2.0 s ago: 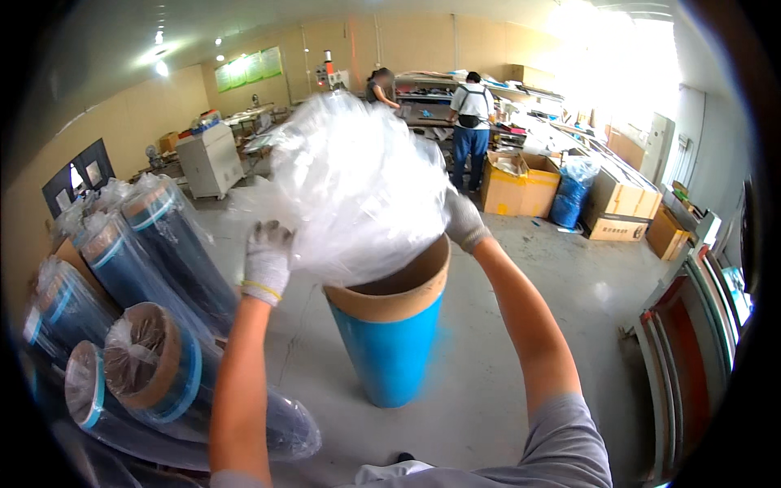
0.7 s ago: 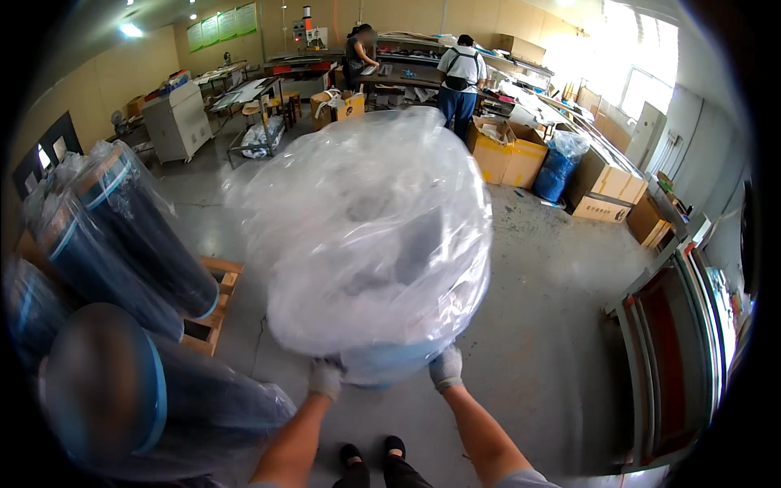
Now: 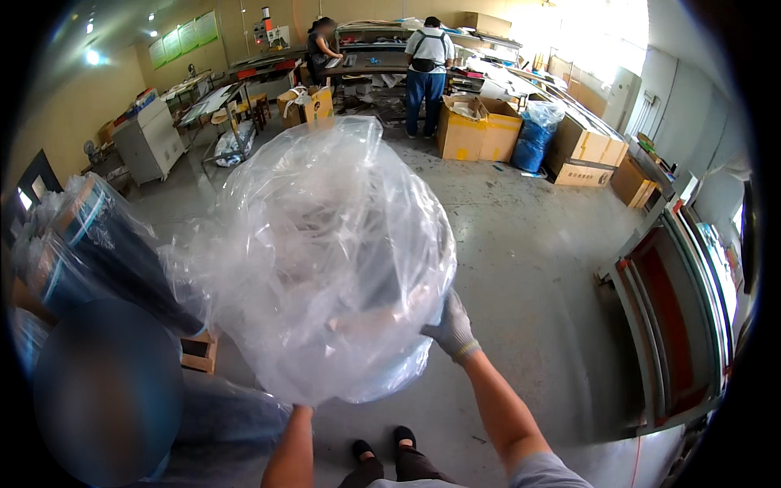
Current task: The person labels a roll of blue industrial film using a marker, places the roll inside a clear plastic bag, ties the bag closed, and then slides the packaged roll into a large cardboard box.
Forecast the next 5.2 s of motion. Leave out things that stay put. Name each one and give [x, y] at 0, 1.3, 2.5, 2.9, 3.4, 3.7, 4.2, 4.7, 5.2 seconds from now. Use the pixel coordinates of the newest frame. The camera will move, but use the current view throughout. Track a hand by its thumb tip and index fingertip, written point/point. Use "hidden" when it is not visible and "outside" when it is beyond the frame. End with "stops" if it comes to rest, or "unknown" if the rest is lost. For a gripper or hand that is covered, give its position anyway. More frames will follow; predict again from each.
blue film roll on cardboard core: [348, 293] [348, 293] [521, 372] [549, 381] [572, 374] [543, 340] [428, 342] [434, 350] [448, 327]
clear plastic bag: [330, 262] [324, 273] [520, 337] [552, 362] [572, 353] [521, 325] [406, 334] stops
left hand: [317, 378]/[313, 371] [245, 337]/[244, 327] [482, 384]/[488, 360] [513, 437]/[524, 419] [557, 429]/[564, 397] [479, 354]/[480, 331] [313, 275]/[322, 273] [370, 398]/[358, 398] [428, 451]/[417, 450]
right hand: [415, 331]/[443, 289] [423, 324]/[420, 316] [566, 458]/[593, 423] [560, 470]/[585, 451] [601, 441]/[621, 416] [541, 435]/[546, 405] [492, 396]/[496, 391] [515, 413]/[520, 414] [524, 353]/[523, 354]

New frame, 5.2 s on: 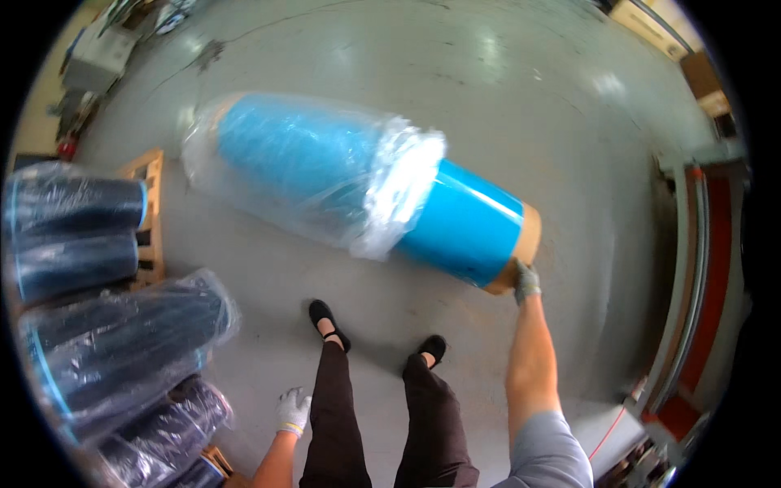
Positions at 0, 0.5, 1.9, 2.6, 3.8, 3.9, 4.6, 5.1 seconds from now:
blue film roll on cardboard core: [372, 189] [228, 163] hidden hidden hidden hidden hidden hidden
clear plastic bag: [317, 171] [251, 143] [187, 145] [153, 123] [120, 122] [119, 103] [98, 127] [92, 125]
left hand: [308, 399]/[300, 390] [248, 352]/[242, 342] [72, 162]/[75, 171] [18, 199]/[20, 197] unknown
right hand: [517, 260]/[518, 258] [496, 238]/[504, 200] [112, 76]/[136, 72] unknown

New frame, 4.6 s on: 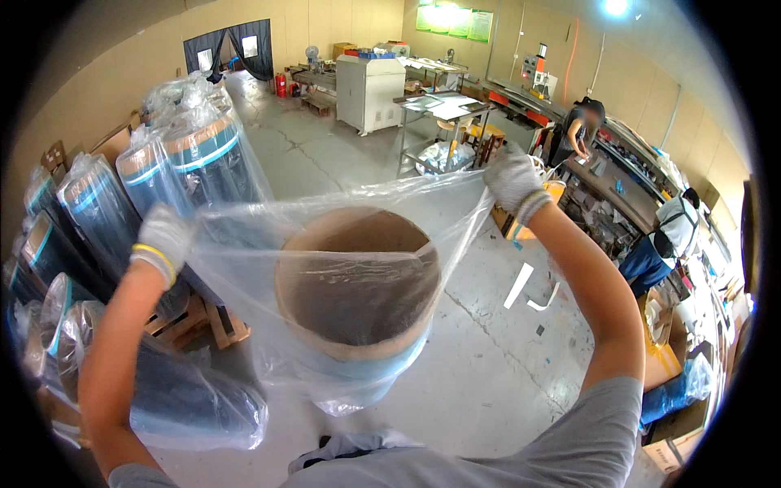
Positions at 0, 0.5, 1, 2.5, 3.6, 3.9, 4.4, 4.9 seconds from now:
clear plastic bag: [342, 274] [345, 269] [349, 244] [362, 267] [364, 250] [375, 248] [360, 248] [336, 254]
left hand: [174, 236]/[178, 227] [184, 229]/[192, 223] [138, 138]/[157, 130] [126, 211]/[127, 195] [132, 223]/[136, 203] [116, 182]/[123, 155] [127, 213]/[127, 192] [207, 218]/[218, 203]
right hand: [499, 181]/[500, 177] [475, 206]/[487, 195] [539, 123]/[530, 127] [544, 179]/[537, 173] [518, 196]/[511, 200] [554, 167]/[547, 173] [580, 174]/[580, 166] [331, 245]/[316, 179]

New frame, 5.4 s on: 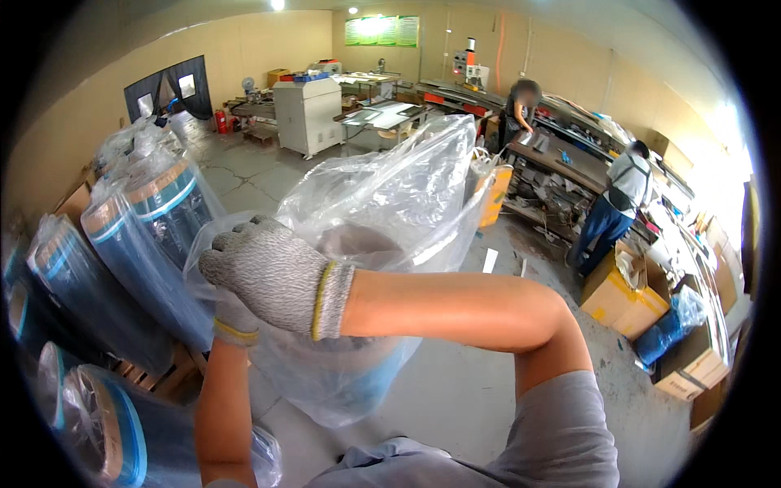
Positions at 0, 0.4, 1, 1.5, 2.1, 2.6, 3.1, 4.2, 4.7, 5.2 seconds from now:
clear plastic bag: [360, 250] [336, 268] [329, 270] [346, 255] [351, 279] [353, 293] [349, 296] [317, 330] hidden hidden
left hand: [260, 287]/[244, 258] [202, 271]/[195, 254] [217, 277]/[215, 256] [323, 260]/[308, 233] [340, 263]/[326, 230] [364, 253]/[354, 230] [350, 243]/[342, 231] [303, 292]/[287, 262] [101, 447]/[95, 444] [82, 419]/[78, 418]
right hand: [242, 288]/[218, 263] [454, 243]/[441, 216] [333, 255]/[292, 196] [294, 255]/[285, 239] [341, 224]/[338, 213] [365, 219]/[342, 186] [340, 242]/[331, 228] unknown

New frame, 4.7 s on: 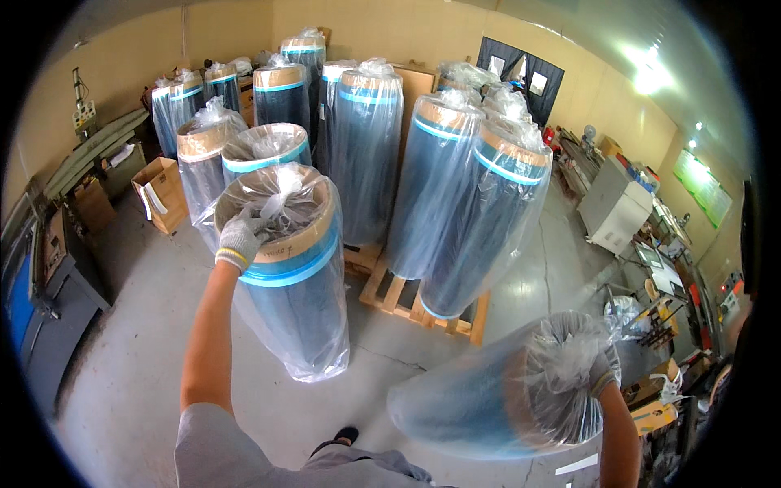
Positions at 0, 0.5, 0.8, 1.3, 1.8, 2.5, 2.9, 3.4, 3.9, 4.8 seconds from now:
left hand: [266, 230]/[264, 223] [283, 201]/[280, 196] [271, 204]/[263, 201] [343, 198]/[336, 194] [582, 305]/[579, 298] [589, 327]/[591, 322] [574, 326]/[575, 322] [606, 340]/[615, 324] [613, 343]/[617, 334] [572, 316]/[571, 315]

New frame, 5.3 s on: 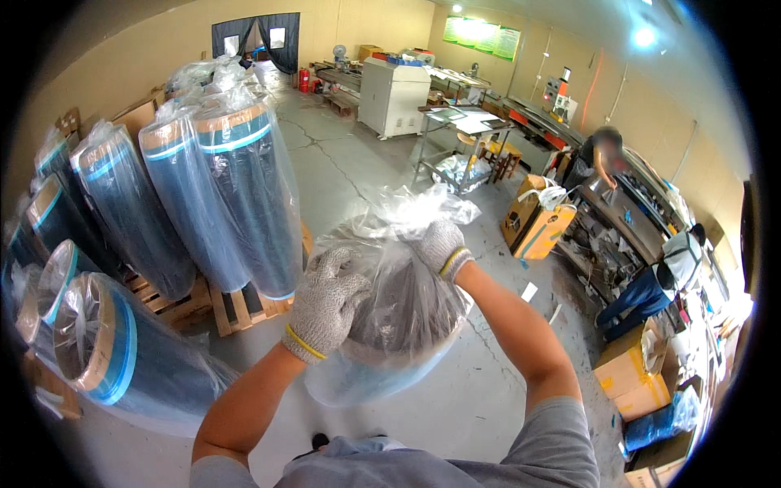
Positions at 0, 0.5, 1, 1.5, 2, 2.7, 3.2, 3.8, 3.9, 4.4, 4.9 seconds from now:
clear plastic bag: [388, 299] [403, 307] [413, 298] [406, 296] [393, 307] [397, 302] stops
left hand: [360, 293]/[363, 283] [432, 302]/[437, 291] [433, 286]/[441, 266] [417, 287]/[417, 276] [385, 255]/[382, 245] [366, 212]/[367, 206] [358, 219]/[362, 216] [347, 225]/[346, 226] [353, 213]/[354, 212] [375, 216]/[381, 211] [422, 285]/[426, 281]
right hand: [408, 247]/[418, 241] [428, 268]/[421, 258] [449, 322]/[451, 313] [435, 270]/[458, 220] [383, 260]/[388, 249] [410, 259]/[399, 229] [411, 253]/[401, 218] [423, 243]/[402, 219] [431, 239]/[409, 219] [411, 247]/[401, 214] [394, 247]/[412, 246]

